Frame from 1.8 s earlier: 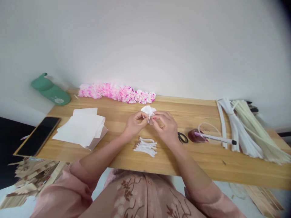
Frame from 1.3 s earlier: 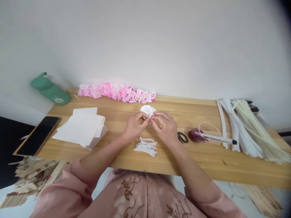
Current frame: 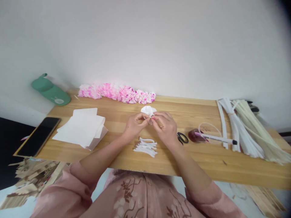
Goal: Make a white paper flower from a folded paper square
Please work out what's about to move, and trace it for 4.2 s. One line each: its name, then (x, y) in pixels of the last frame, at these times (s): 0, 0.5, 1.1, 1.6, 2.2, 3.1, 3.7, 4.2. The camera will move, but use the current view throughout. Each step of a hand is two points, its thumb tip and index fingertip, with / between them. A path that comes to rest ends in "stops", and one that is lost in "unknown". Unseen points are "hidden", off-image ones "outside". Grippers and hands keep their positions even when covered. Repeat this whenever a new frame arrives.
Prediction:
right hand: (153, 119)/(150, 120) (153, 119)/(150, 120) (152, 119)/(150, 120) (153, 119)/(151, 120) (153, 119)/(151, 120) (154, 119)/(151, 120) (155, 118)/(156, 109) (158, 115)/(159, 109)

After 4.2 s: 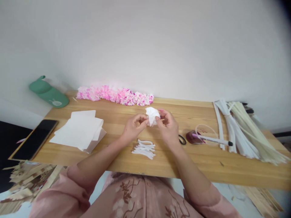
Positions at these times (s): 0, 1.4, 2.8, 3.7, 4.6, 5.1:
right hand: (156, 117)/(157, 111) (151, 121)/(149, 122) stops

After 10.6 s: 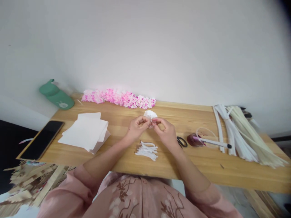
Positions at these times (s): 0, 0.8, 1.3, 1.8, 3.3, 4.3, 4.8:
white paper flower: (151, 116) (148, 118) (151, 119) (153, 122) (152, 126) stops
right hand: (153, 124)/(152, 121) (158, 121)/(156, 119) (157, 121)/(156, 123) (161, 120)/(159, 121) (156, 124)/(153, 122) stops

